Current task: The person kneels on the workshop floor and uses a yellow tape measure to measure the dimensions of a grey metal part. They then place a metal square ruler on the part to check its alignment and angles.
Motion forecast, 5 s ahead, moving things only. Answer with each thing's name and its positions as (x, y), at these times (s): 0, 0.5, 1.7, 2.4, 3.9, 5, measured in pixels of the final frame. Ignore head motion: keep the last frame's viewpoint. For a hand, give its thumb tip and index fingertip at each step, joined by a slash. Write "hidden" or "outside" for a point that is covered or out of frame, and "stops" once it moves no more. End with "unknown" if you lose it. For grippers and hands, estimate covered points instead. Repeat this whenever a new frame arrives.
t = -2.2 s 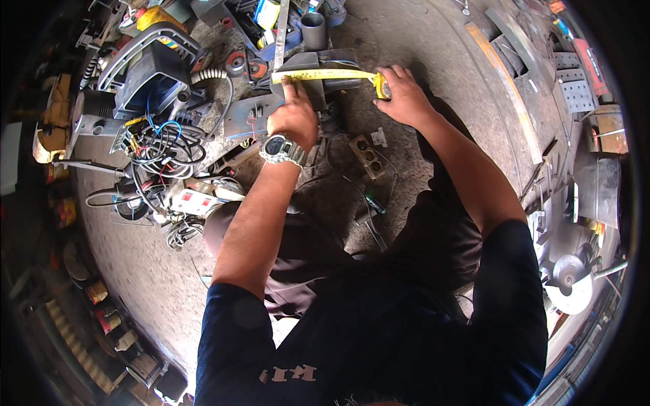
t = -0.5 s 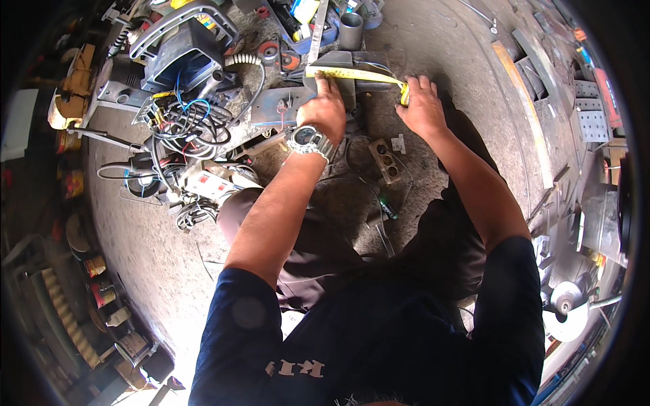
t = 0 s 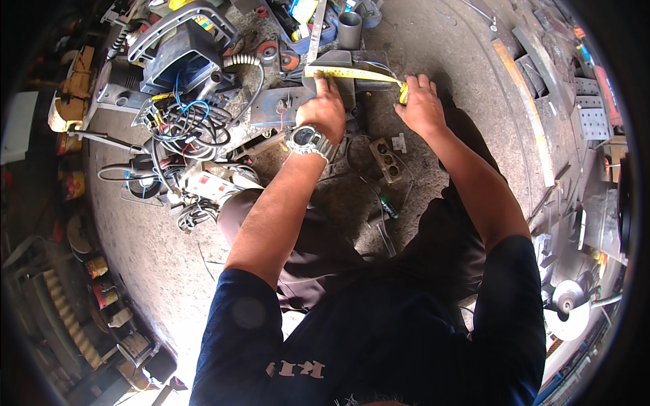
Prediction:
yellow tape measure: (403, 92) (402, 93) (394, 132) (393, 131) (391, 130) (384, 130)
right hand: (400, 105)/(408, 80) (396, 104)/(407, 80) (397, 121)/(402, 119) (363, 79)/(368, 68) (362, 75)/(363, 70) (316, 61)/(314, 54)

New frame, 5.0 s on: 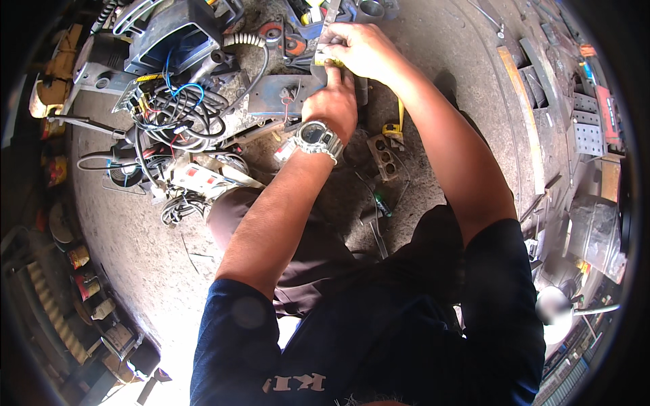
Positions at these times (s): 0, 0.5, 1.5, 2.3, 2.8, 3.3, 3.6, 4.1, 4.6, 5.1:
small white marking chalk: (322, 47) (323, 42) hidden hidden hidden hidden hidden (385, 67) (380, 70) (376, 67)
right hand: (327, 48)/(326, 40) (321, 48)/(321, 39) (308, 56)/(318, 51) (306, 53)/(310, 46) (310, 55)/(316, 51) (309, 58)/(316, 54) (346, 29)/(343, 17) (387, 72)/(385, 65) (377, 73)/(378, 67) (374, 70)/(374, 63)

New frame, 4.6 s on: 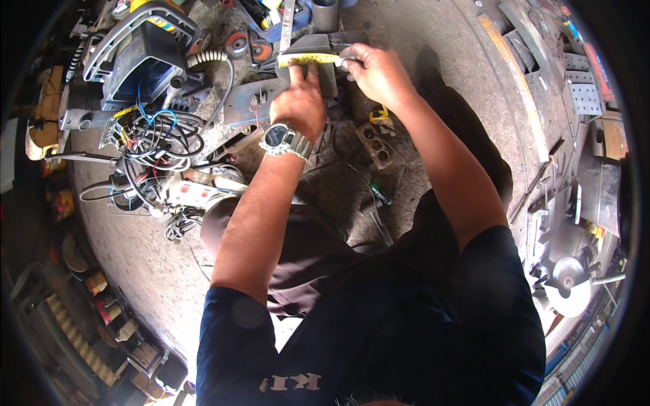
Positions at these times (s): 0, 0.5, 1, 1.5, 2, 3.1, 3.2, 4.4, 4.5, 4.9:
small white marking chalk: (347, 59) (342, 57) (335, 58) (335, 62) (335, 64) (334, 66) (334, 66) (334, 63) (335, 62) (358, 39)
right hand: (345, 62)/(345, 56) (340, 60)/(340, 53) (335, 60)/(335, 53) (334, 69)/(341, 63) (333, 69)/(341, 65) (335, 73)/(341, 67) (335, 73)/(341, 67) (333, 68)/(337, 61) (334, 66)/(337, 57) (357, 45)/(359, 38)

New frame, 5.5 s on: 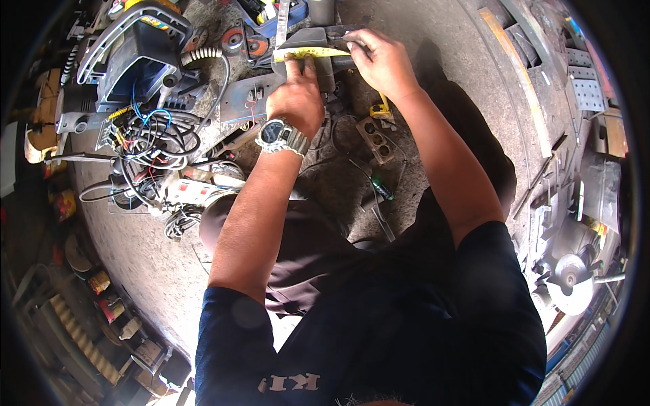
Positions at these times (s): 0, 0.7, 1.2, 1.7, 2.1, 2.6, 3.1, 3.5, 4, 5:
left hand: (312, 95)/(304, 59) (311, 93)/(306, 59) (311, 93)/(306, 59) (309, 93)/(305, 58) (311, 93)/(306, 58) (310, 92)/(306, 58) (311, 94)/(305, 59) (312, 96)/(304, 58) (315, 99)/(303, 59) (341, 213)/(329, 198)
right hand: (351, 43)/(349, 33) (352, 51)/(349, 42) (349, 52)/(346, 40) (348, 54)/(345, 42) (347, 54)/(343, 42) (347, 55)/(344, 46) (345, 56)/(344, 47) (344, 54)/(343, 45) (344, 49)/(343, 40) (396, 91)/(407, 88)

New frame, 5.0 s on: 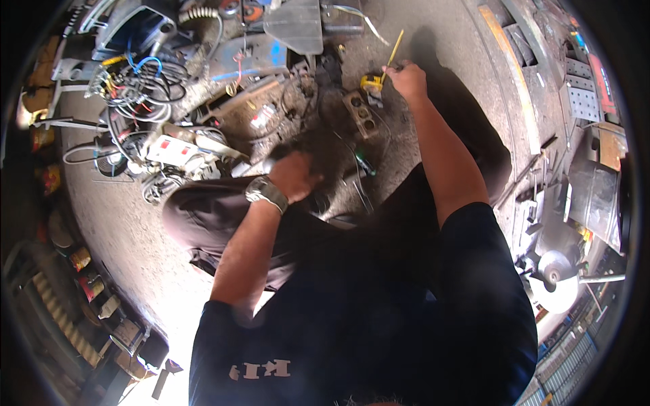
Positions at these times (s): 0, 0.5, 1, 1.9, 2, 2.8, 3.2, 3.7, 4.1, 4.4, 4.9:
grey tapered metal plate: (297, 24) (297, 24) (297, 24) (297, 24) (297, 24) (296, 31) (301, 29) (291, 37) (288, 42) (289, 43) (287, 55)
L-shaped metal square ruler: outside outside outside outside outside outside outside (420, 22) (394, 45) (378, 48) (319, 49)
left hand: (322, 181)/(311, 165) (319, 126)/(307, 119) (214, 99)/(237, 84) (300, 76)/(315, 78) (308, 76)/(318, 76) (323, 48)/(320, 41) (324, 52)/(324, 46) (311, 62)/(309, 56) (306, 70)/(308, 62) (293, 71)/(304, 60) (297, 85)/(299, 78)
right hand: (387, 69)/(398, 68) (337, 115)/(334, 110) (267, 173)/(259, 164) (287, 2)/outside outside outside outside (426, 9)/(411, 11) (398, 26)/(379, 25) (378, 24)/(365, 30) (319, 27)/(313, 33)

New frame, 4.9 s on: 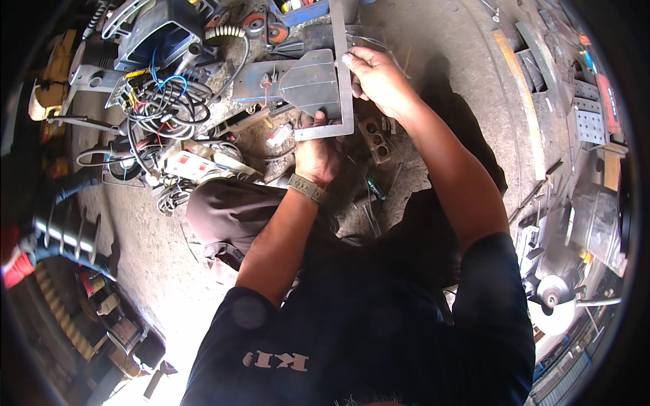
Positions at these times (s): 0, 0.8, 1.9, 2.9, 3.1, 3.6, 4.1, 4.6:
grey tapered metal plate: (311, 83) (307, 103) stops
L-shaped metal square ruler: (344, 83) (338, 92) (333, 91) stops
left hand: (318, 112)/(320, 105) (322, 141)/(321, 132) (323, 132)/(321, 117) (328, 136)/(322, 121) stops
right hand: (344, 57)/(336, 61) (334, 69)/(328, 72) (332, 73)/(327, 71) (332, 75)/(331, 67) (333, 77)/(331, 70) (334, 75)/(332, 68) (332, 82)/(329, 71) (332, 82)/(328, 72)

